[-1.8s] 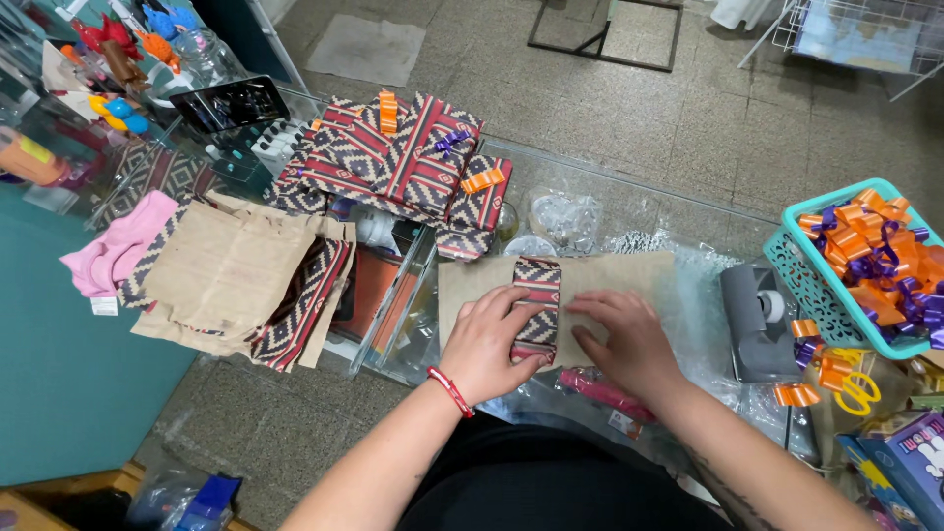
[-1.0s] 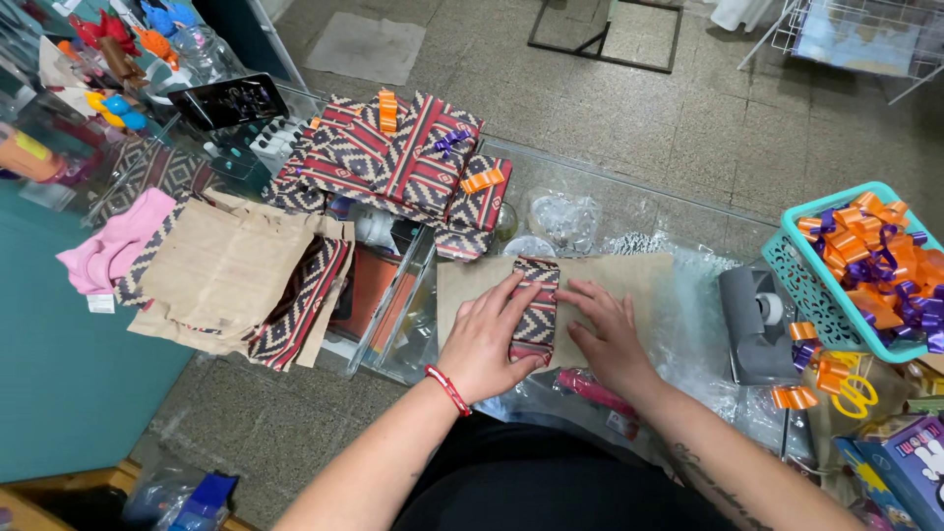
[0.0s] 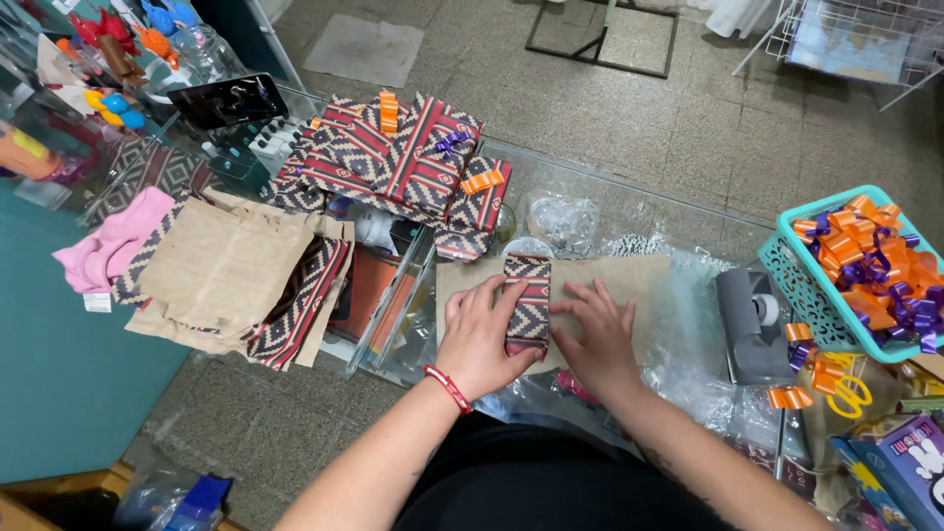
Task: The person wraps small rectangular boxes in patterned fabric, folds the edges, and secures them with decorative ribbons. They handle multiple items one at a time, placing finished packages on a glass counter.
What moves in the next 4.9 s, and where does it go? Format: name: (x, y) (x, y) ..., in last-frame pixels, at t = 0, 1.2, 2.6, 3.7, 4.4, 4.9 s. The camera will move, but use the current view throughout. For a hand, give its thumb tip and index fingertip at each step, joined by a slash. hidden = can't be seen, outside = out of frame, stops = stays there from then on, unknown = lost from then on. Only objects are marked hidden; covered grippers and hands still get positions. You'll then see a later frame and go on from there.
left hand: (538, 358)/(526, 282) (520, 332)/(521, 307) (518, 336)/(522, 292) stops
right hand: (553, 326)/(547, 314) (527, 313)/(531, 312) (532, 329)/(537, 322) stops

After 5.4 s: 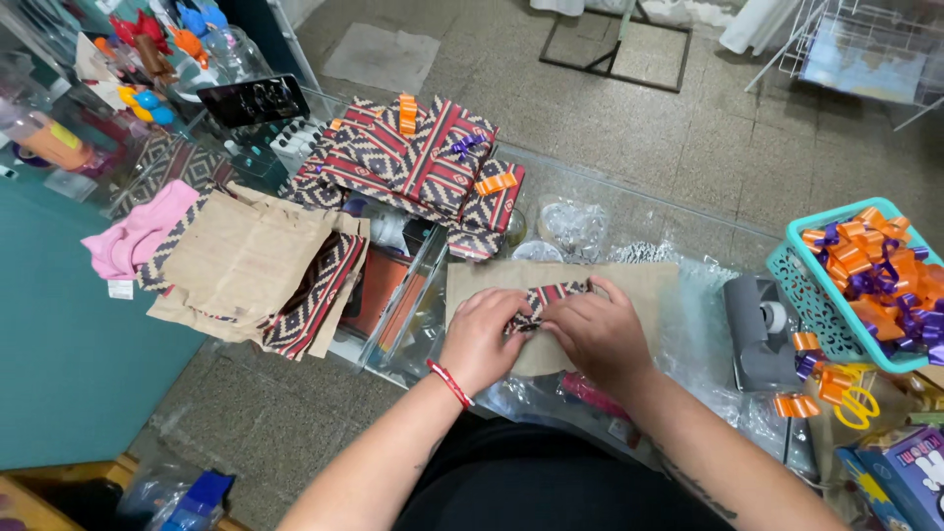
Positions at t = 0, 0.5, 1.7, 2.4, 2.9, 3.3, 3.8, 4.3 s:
small box wrapped in red and black patterned paper: (547, 302) (527, 330) (517, 341) (519, 341) (520, 336) (520, 338) (517, 331) (534, 333)
left hand: (528, 339)/(529, 314) (534, 326)/(524, 307) (523, 321)/(535, 305) (527, 323)/(542, 309) (526, 314)/(541, 301) (527, 316)/(541, 305) (523, 309)/(541, 300) (527, 302)/(560, 328)
right hand: (541, 324)/(544, 318) (558, 326)/(550, 312) (548, 339)/(547, 325) (556, 331)/(556, 335) (557, 334)/(554, 320) (553, 334)/(551, 326) (556, 340)/(553, 338) (561, 317)/(558, 315)

